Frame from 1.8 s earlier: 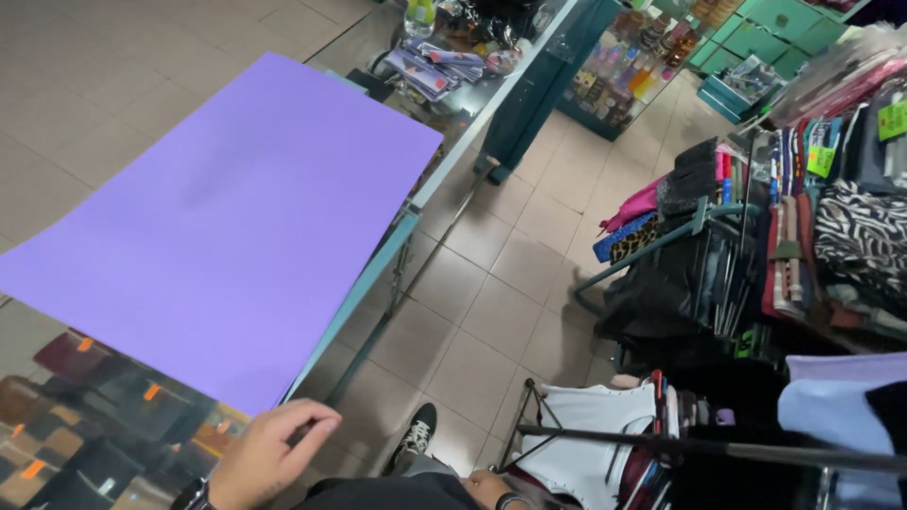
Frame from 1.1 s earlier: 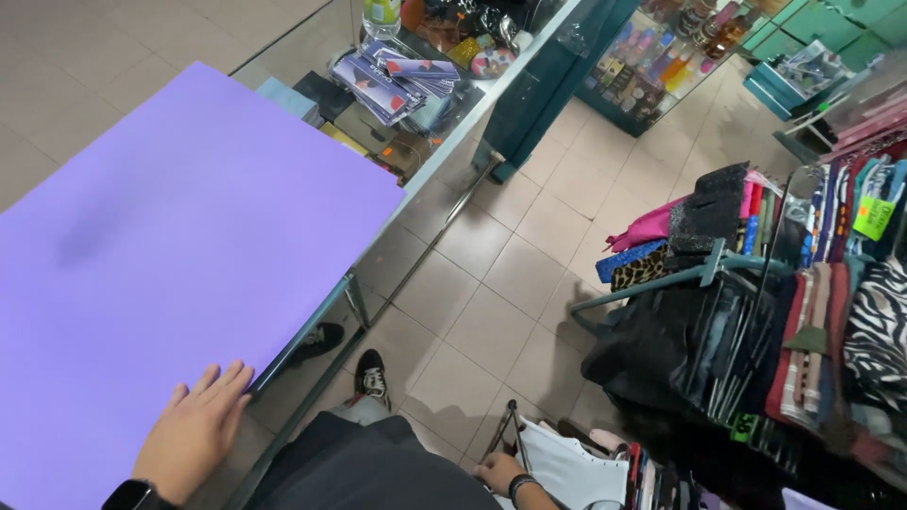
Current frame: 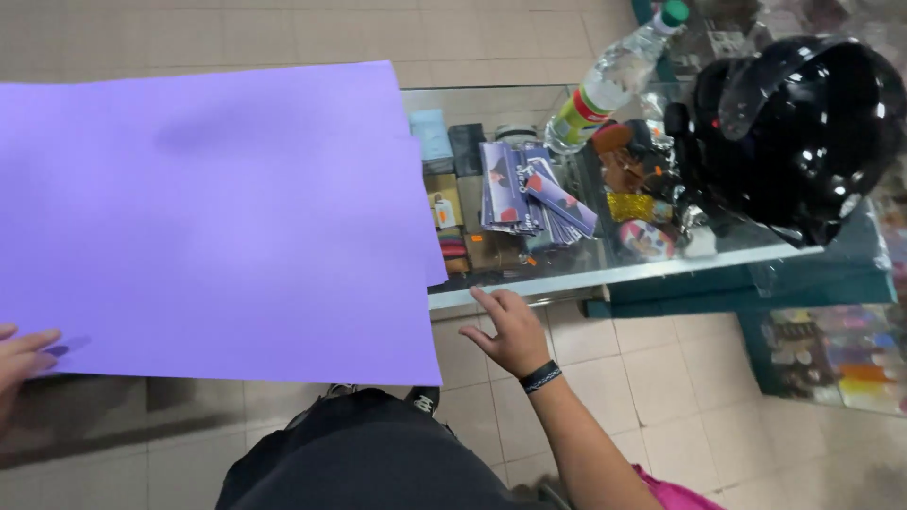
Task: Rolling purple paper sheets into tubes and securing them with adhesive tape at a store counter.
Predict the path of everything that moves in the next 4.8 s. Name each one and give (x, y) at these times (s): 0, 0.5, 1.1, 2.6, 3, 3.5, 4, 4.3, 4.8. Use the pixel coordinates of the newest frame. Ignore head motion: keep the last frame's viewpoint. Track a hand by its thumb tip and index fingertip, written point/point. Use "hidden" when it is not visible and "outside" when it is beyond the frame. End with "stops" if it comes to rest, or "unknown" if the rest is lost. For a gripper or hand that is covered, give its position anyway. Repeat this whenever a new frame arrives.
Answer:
purple paper sheet: (213, 234) (220, 342) (275, 190) (332, 156) (339, 158) (331, 159) (301, 180) (282, 174) (265, 232)
right hand: (463, 328)/(473, 291) (423, 346)/(408, 336) (391, 336)/(361, 315) (357, 327)/(344, 317) (370, 321)/(352, 310) (356, 321)/(342, 315) (346, 323)/(334, 317) (340, 307)/(319, 286) (311, 338)/(292, 248)

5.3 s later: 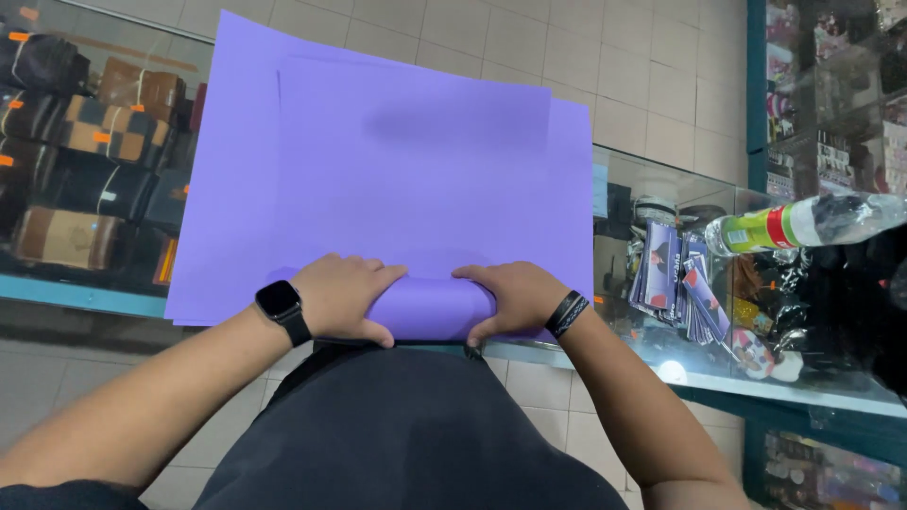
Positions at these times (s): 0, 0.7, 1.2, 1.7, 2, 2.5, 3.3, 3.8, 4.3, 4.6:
purple paper sheet: (414, 213) (446, 196) (427, 186) (454, 207) (427, 241) (413, 236) (400, 241) (398, 247) (397, 242) (376, 230)
left hand: (393, 344)/(404, 273) (397, 317)/(426, 235) (391, 277)/(413, 251) (400, 266)/(401, 255) (388, 330)/(389, 301) (381, 333)/(372, 306) (357, 335)/(347, 311) (353, 334)/(339, 317) (331, 300)/(335, 278) (311, 287)/(303, 264)
right hand: (467, 345)/(453, 274) (484, 328)/(481, 247) unknown

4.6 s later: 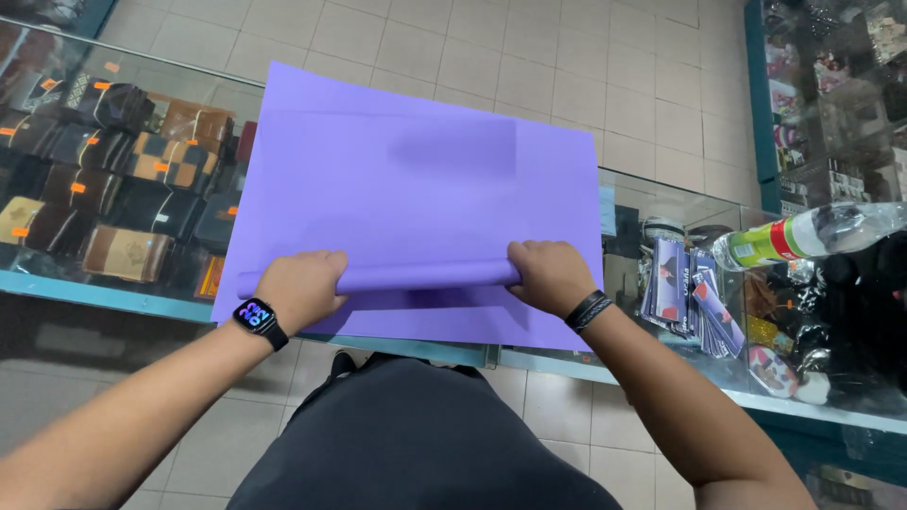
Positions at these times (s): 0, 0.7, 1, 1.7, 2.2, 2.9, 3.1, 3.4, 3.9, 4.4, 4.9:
purple paper sheet: (404, 241) (410, 268) (411, 276) (404, 276) (396, 267) (383, 285) (368, 282) (355, 290) (328, 299) (366, 309) (456, 337)
left hand: (342, 294)/(336, 273) (348, 311)/(342, 294) (357, 324)/(355, 304) (354, 320)/(349, 302) (348, 293)/(342, 272) (323, 276)/(318, 267) (240, 193)/(292, 232) (307, 295)/(290, 283) (305, 314)/(306, 291) (313, 329)/(314, 325) (437, 362)/(413, 349)
right hand: (516, 289)/(521, 264) (514, 323)/(515, 311) (503, 325)/(504, 304) (493, 311)/(494, 291) (483, 311)/(491, 294) (484, 312)/(487, 299) (471, 300)/(478, 284) (463, 309)/(468, 294) (407, 332)/(419, 314) (440, 317)/(450, 299) (525, 334)/(535, 328)

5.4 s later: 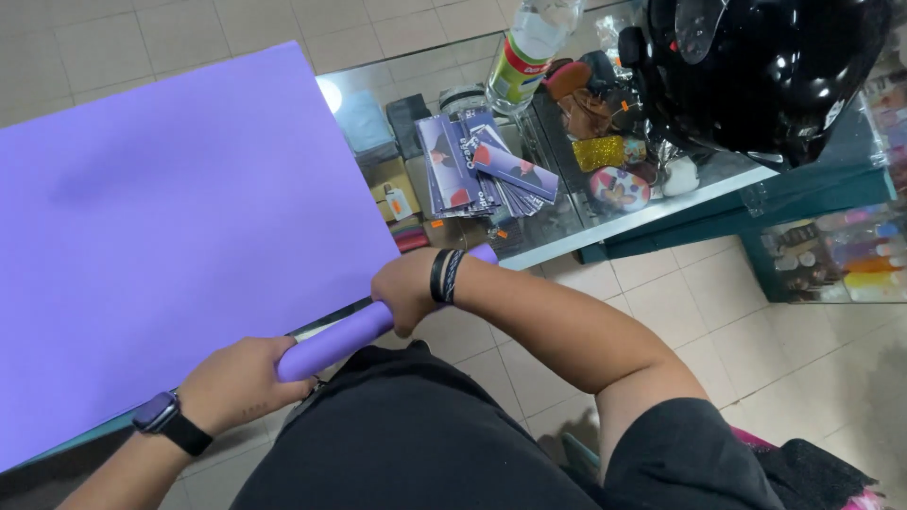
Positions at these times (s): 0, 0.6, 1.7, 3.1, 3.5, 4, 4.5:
purple paper sheet: (337, 340) (355, 346) (277, 335) outside outside outside outside
printed paper label with white back: (513, 169) (513, 169) (511, 161) outside outside outside outside
left hand: (308, 387)/(301, 373) (370, 382)/(341, 374) (287, 387)/(268, 370) outside outside outside outside
right hand: (403, 330)/(402, 317) (391, 327)/(391, 323) (521, 179)/(516, 159) outside outside outside outside

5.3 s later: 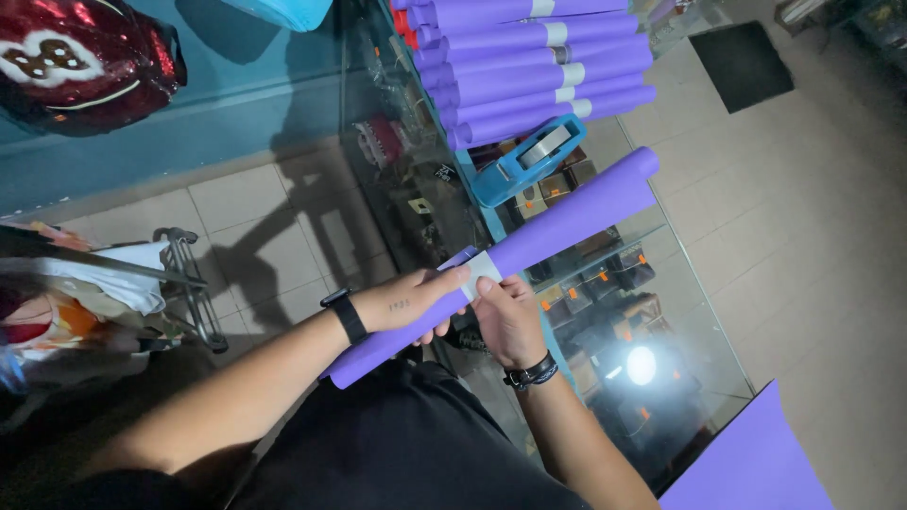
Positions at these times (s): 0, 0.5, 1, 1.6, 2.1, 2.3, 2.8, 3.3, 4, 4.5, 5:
purple paper sheet: (493, 266) (516, 217) (558, 181) (528, 154) (502, 121) (497, 131) (467, 113) (463, 114) (465, 115) (492, 137) (522, 168)
printed paper label with white back: (478, 273) (488, 232) (523, 195) (493, 153) (445, 115) (448, 127) (436, 112) (435, 111) (435, 112) (468, 136) (506, 163)
piece of clear tape: hidden hidden hidden hidden hidden hidden (506, 200) (500, 194) (489, 219) (487, 189) (513, 159)
left hand: (469, 269)/(460, 313) (481, 226)/(472, 229) (518, 183)/(517, 178) (478, 144)/(488, 139) (447, 109)/(453, 135) (447, 120)/(451, 147) (436, 114)/(430, 129) (437, 114)/(425, 129) (438, 116)/(423, 131) (466, 136)/(450, 150) (505, 166)/(495, 171)
right hand: (474, 279)/(472, 262) (479, 242)/(483, 221) (508, 203)/(508, 189) (473, 163)/(486, 153) (424, 122)/(448, 112) (428, 139)/(451, 133) (520, 195)/(513, 205) (521, 190)/(514, 197) (499, 220)/(498, 226) (475, 192)/(479, 191) (516, 161)/(517, 157)

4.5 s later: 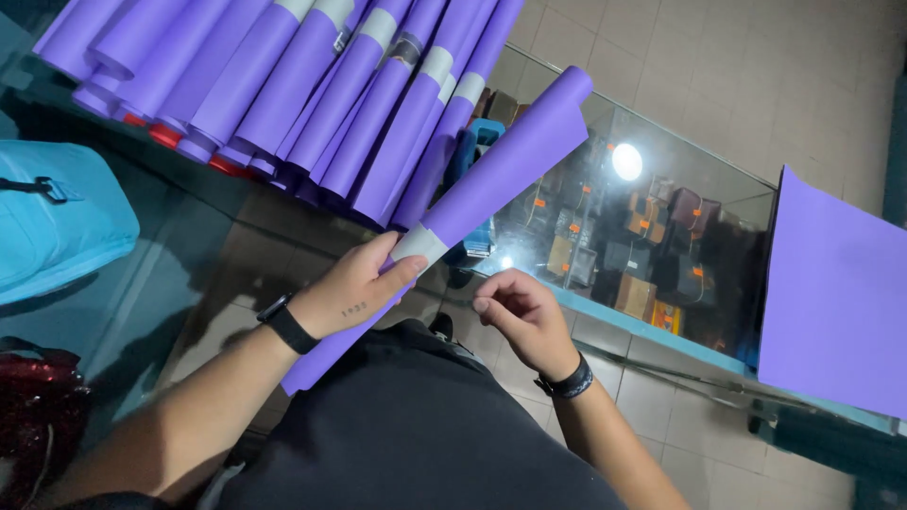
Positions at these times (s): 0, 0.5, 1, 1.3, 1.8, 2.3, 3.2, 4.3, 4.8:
purple paper sheet: (439, 231) (496, 242) (493, 248) (500, 261) (535, 243) (504, 97) (576, 305) (528, 337) (511, 367)
printed paper label with white back: (418, 249) (479, 251) (486, 252) (496, 262) (524, 250) (521, 135) (600, 308) (539, 339) (537, 375)
piece of clear tape: (482, 288) (494, 265) (496, 258) (502, 259) (527, 255) hidden hidden hidden hidden
left hand: (421, 260)/(410, 271) (488, 270)/(468, 255) (488, 276)/(472, 273) (498, 285)/(488, 292) (523, 279)/(514, 270) (576, 160)/(552, 134) (412, 192)/(455, 234) (349, 221)/(396, 264) (356, 254)/(414, 293)
right hand: (474, 302)/(476, 296) (498, 264)/(496, 260) (501, 258)/(528, 227) (512, 268)/(505, 253) (537, 282)/(569, 227) (594, 265)/(562, 253) (721, 308)/(686, 317) (718, 358)/(689, 357) (686, 391)/(669, 404)

